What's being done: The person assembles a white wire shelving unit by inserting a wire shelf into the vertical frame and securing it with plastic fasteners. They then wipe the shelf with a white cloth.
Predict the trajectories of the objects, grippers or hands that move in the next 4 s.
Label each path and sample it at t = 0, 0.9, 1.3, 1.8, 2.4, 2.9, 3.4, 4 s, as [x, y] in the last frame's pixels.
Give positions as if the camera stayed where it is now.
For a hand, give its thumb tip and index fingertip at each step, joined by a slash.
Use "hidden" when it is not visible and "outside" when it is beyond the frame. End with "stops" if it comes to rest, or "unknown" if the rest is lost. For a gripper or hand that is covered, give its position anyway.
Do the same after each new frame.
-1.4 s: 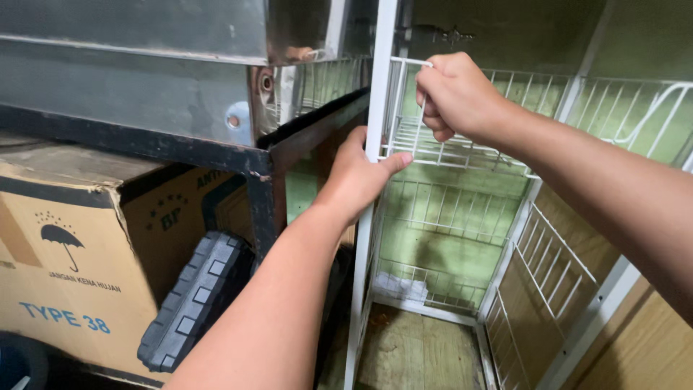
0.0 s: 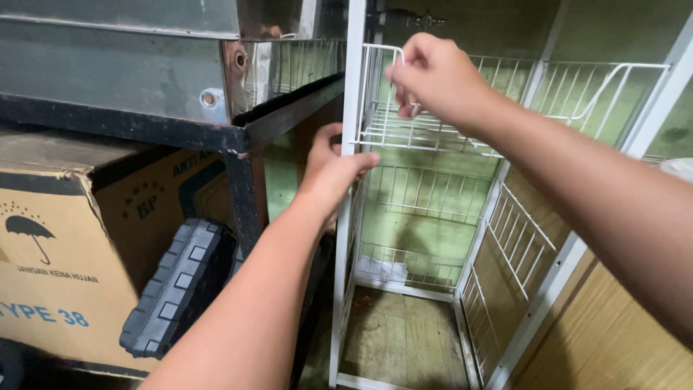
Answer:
white wire front rail with dipped top: [498, 130] [494, 136] [487, 131] [485, 134] [485, 136] [488, 135] [485, 132] [484, 129]
left hand: [375, 159]/[347, 129] [345, 139]/[361, 154] [348, 133]/[357, 155] [363, 145]/[358, 160] [352, 167]/[329, 143] [360, 149]/[354, 109] [360, 145]/[354, 120] [363, 159]/[360, 121]
right hand: [389, 70]/[402, 75] [378, 156]/[386, 154] [368, 148]/[384, 151] [369, 146]/[382, 151] [425, 181]/[408, 163] [379, 157]/[360, 139] [381, 144]/[374, 148] [390, 142]/[381, 149]

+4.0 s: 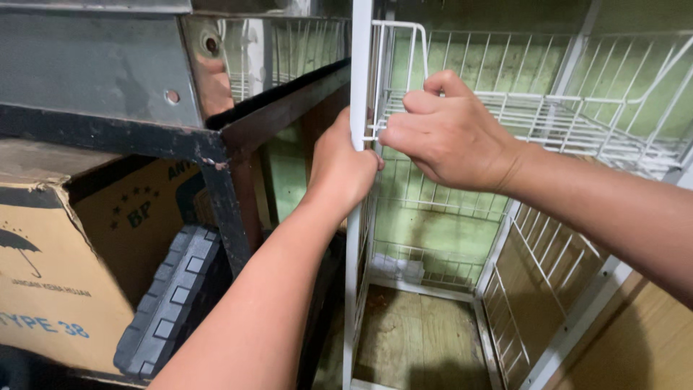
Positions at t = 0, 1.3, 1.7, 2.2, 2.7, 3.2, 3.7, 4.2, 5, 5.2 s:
white wire front rail with dipped top: [522, 121] [532, 122] [528, 122] [529, 125] [524, 123] [526, 117] [537, 122] [545, 116] [589, 128] [589, 128]
left hand: [373, 156]/[369, 113] [387, 138]/[376, 126] [389, 135]/[376, 121] [388, 136]/[371, 118] [388, 137]/[368, 116] [380, 134]/[380, 127] [376, 142]/[369, 130] [376, 140]/[369, 125] [464, 157]/[461, 93] [539, 143]/[576, 53]
right hand: [404, 138]/[393, 147] [404, 142]/[388, 131] [401, 138]/[388, 134] [396, 142]/[399, 133] [404, 139]/[408, 134] [417, 141]/[406, 135] [414, 141]/[402, 137] [414, 143]/[393, 133] [690, 159]/outside outside

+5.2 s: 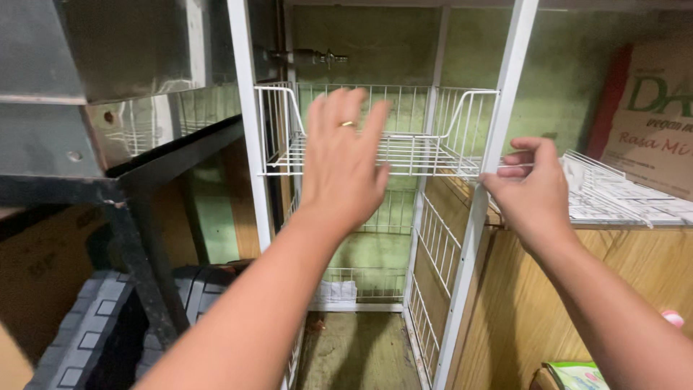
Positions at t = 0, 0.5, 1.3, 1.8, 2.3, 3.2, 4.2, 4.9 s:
white wire front rail with dipped top: [384, 155] [366, 156] [368, 158] [365, 158] [366, 158] [366, 158] [370, 156] [376, 152]
left hand: [381, 165]/[382, 107] [409, 188]/[410, 123] [419, 183]/[397, 144] [413, 174]/[402, 143] [400, 175]/[395, 152] [403, 178]/[404, 154] [322, 183]/[324, 167] [335, 163]/[341, 161]
right hand: [485, 176]/[514, 147] [464, 201]/[476, 178] [476, 190]/[477, 175] [475, 191]/[488, 176] [475, 192]/[481, 179] [474, 197]/[479, 182] [465, 182]/[467, 166] [452, 192]/[465, 159]

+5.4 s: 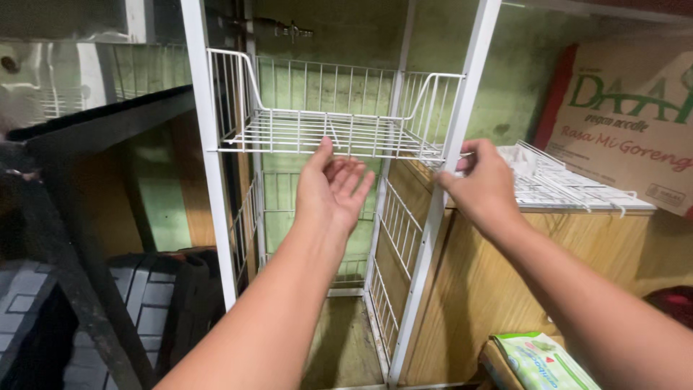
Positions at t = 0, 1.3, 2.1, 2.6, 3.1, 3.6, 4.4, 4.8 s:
left hand: [327, 141]/[336, 161] [404, 119]/[411, 150] [404, 122]/[412, 152] [402, 123]/[411, 153] [406, 123]/[410, 151] [325, 178]/[318, 173] [220, 165]/[214, 152] [219, 153]/[233, 153]
right hand: [441, 175]/[461, 155] [432, 180]/[439, 171] [428, 180]/[440, 182] [424, 181]/[442, 178] [435, 185]/[447, 173] [433, 181]/[463, 150] [236, 147]/[234, 139] [234, 156]/[250, 156]

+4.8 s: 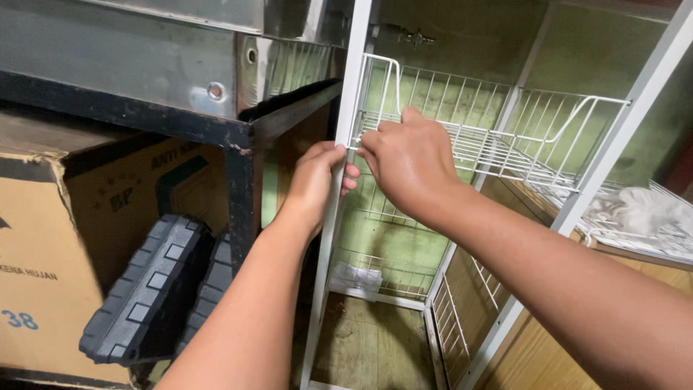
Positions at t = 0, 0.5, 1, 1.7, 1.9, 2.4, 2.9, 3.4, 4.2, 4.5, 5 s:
crumpled white cloth: [648, 213] [648, 213] [648, 213] [620, 207] [612, 205] [658, 170] outside outside outside outside outside
flat white wire shelf panel: [633, 238] [633, 238] [633, 238] [633, 238] [633, 238] [633, 238] [633, 238] [633, 238] outside outside outside
left hand: [340, 147]/[350, 149] [341, 146]/[351, 151] [345, 146]/[354, 159] [353, 169]/[336, 154] [435, 202]/[428, 188] [500, 231]/[498, 233] [547, 248]/[542, 256] [608, 261]/[590, 269] [646, 237]/[643, 231] [665, 206]/[655, 205] [643, 226]/[673, 221]
right hand: [363, 153]/[378, 156] [368, 155]/[385, 160] [370, 155]/[384, 159] [596, 199]/[588, 182] [627, 213]/[631, 183] [684, 185]/[692, 174] outside outside outside outside outside

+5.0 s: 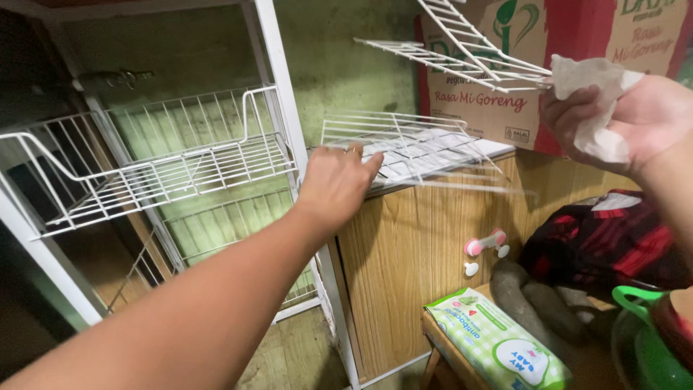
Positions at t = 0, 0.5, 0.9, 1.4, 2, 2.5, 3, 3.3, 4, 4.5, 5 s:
crumpled white cloth: [591, 106] [564, 91] [506, 125] [489, 178] [403, 211] [290, 259] [287, 345] outside [217, 379] outside outside
flat white wire shelf panel: [417, 155] [414, 220] outside outside [299, 366] [259, 351] outside outside outside outside outside
bunch of narrow white wire rails: [471, 54] [453, 59] [446, 120] [443, 148] [341, 266] stops
left hand: [355, 172]/[373, 157] [326, 235]/[363, 206] [236, 359]/[285, 308] outside/[202, 355] outside/[184, 351] [104, 326]/[66, 298] [74, 331]/[92, 375] [50, 353]/outside [64, 359]/[79, 371] [108, 377]/outside [132, 381]/outside
right hand: [581, 74]/[566, 79] [559, 74]/[542, 75] [506, 121]/[495, 122] [492, 138]/[494, 158] [383, 170]/[377, 184] [297, 209]/[295, 225] [289, 263]/[274, 262] [262, 342]/[261, 328] [268, 293]/[264, 299] [260, 337]/[253, 325] [268, 327]/[263, 321]

